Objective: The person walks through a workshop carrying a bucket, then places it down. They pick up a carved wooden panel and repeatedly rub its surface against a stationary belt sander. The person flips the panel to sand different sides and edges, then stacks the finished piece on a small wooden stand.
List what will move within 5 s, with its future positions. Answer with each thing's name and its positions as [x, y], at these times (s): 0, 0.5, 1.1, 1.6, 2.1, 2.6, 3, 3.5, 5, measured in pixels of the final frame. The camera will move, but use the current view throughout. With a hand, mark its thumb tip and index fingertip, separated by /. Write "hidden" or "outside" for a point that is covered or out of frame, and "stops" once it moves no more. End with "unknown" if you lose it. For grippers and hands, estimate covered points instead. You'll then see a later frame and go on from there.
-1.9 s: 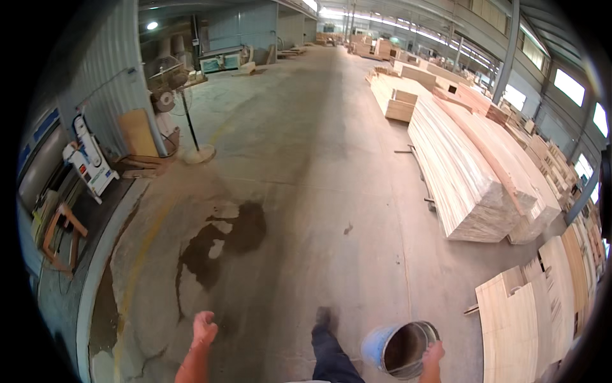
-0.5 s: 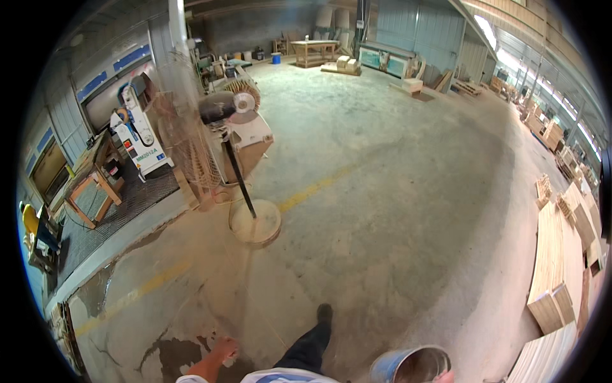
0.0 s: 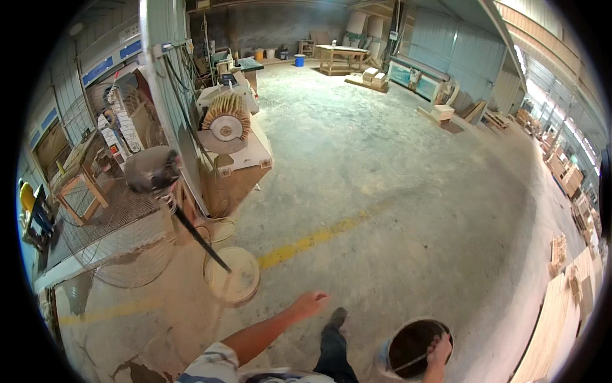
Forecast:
open metal bucket with wire handle: [416, 349] [363, 194] [300, 145] [295, 128] [294, 109] [290, 91] [283, 80] [277, 76] [261, 55]
left hand: [327, 300]/[326, 302] [377, 177]/[376, 180] [294, 130]/[294, 131] [284, 117]/[286, 118] [280, 100]/[282, 101] [283, 84]/[284, 84] [277, 75]/[277, 74] [272, 72]/[273, 71] [257, 51]/[257, 51]
right hand: [445, 334]/[442, 335] [374, 171]/[371, 175] [406, 161]/[403, 163] [385, 117]/[386, 120] [362, 98]/[362, 100] [352, 82]/[353, 84] [341, 86]/[341, 88] [324, 65]/[325, 67] [294, 62]/[294, 62]

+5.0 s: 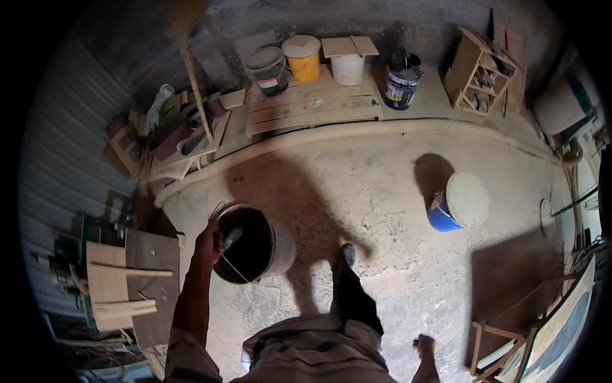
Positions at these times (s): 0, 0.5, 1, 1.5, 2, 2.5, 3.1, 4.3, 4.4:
open metal bucket with wire handle: [252, 244] [289, 106] [310, 85] [313, 89] [313, 89] hidden hidden hidden hidden
left hand: [215, 225]/[216, 231] [271, 83]/[270, 85] [306, 68]/[306, 71] [292, 101]/[284, 101] [392, 127]/[400, 133] [518, 167]/[520, 181] outside outside outside
right hand: [420, 335]/[417, 337] [454, 251]/[450, 254] [429, 272]/[424, 283] [389, 293]/[383, 302] [389, 149]/[388, 152] [468, 310]/[463, 302] outside unknown

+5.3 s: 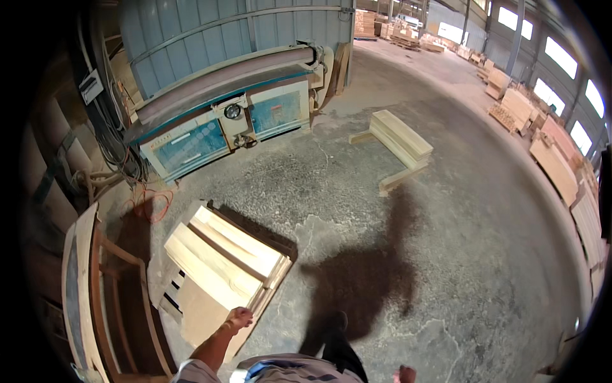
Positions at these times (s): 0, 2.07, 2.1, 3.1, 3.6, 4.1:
left hand: [252, 314]/[252, 314] [186, 195]/[188, 198] [187, 199]/[189, 201] [140, 177]/[142, 178] [141, 156]/[140, 160] [146, 156]/[145, 160]
right hand: [402, 363]/[406, 365] [197, 122]/[197, 125] [193, 122]/[193, 125] [142, 136]/[141, 134] stops

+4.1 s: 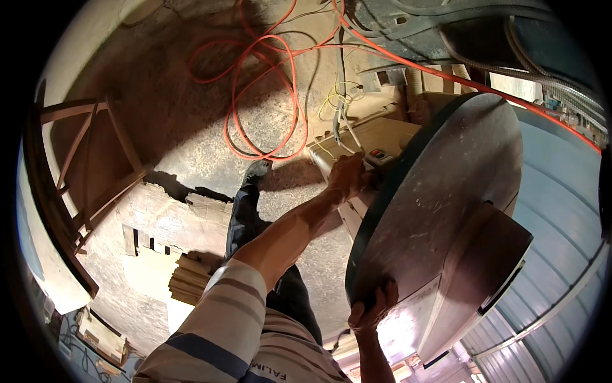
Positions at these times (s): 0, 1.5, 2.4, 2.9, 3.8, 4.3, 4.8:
left hand: [368, 176]/[363, 156] [333, 180]/[340, 165] outside outside/[331, 381] outside/[324, 381] [332, 347]/[330, 342] [266, 356]/[263, 355]
right hand: [359, 305]/[379, 288] [334, 273]/[355, 264] [368, 358]/[375, 351] outside/[338, 382] outside/[316, 382] [311, 371]/[310, 367] [313, 370]/[311, 367]

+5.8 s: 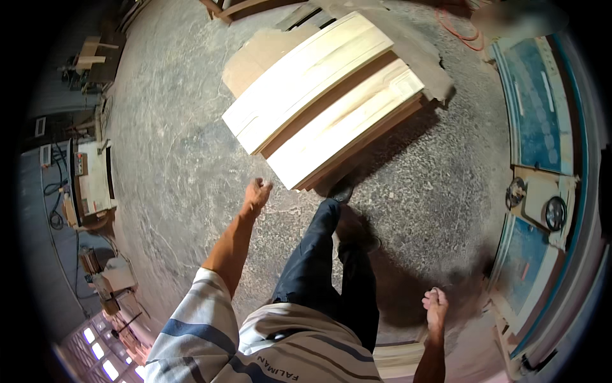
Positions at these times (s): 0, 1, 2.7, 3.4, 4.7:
carved wooden panel: [306, 79] [311, 72] [473, 285] [510, 320] [554, 272]
left hand: [270, 184]/[261, 181] [256, 148]/[261, 159] [475, 242]/[470, 245] [547, 293]/[530, 271] [554, 269]/[547, 261]
right hand: [434, 292]/[432, 288] [411, 261]/[410, 259] [436, 346]/[436, 336] outside [500, 353]/[497, 346]

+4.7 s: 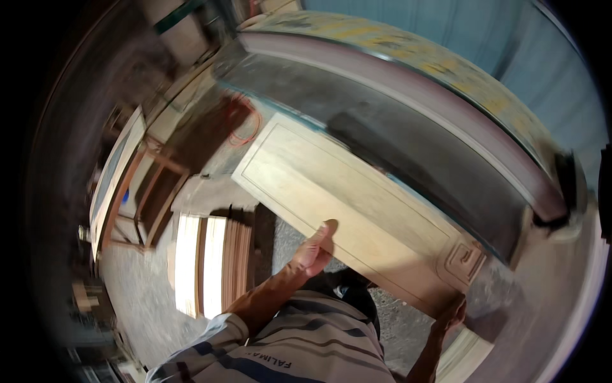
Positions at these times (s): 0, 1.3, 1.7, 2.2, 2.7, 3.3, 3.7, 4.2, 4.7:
carved wooden panel: [359, 213] [326, 281] [387, 358] outside outside outside outside outside [484, 367]
left hand: [324, 225]/[337, 220] [295, 292]/[306, 289] [369, 338]/[372, 337] outside outside outside outside [490, 365]/[483, 369] [502, 347]/[504, 342]
right hand: [464, 298]/[459, 292] [411, 362]/[408, 358] outside outside outside outside outside outside outside

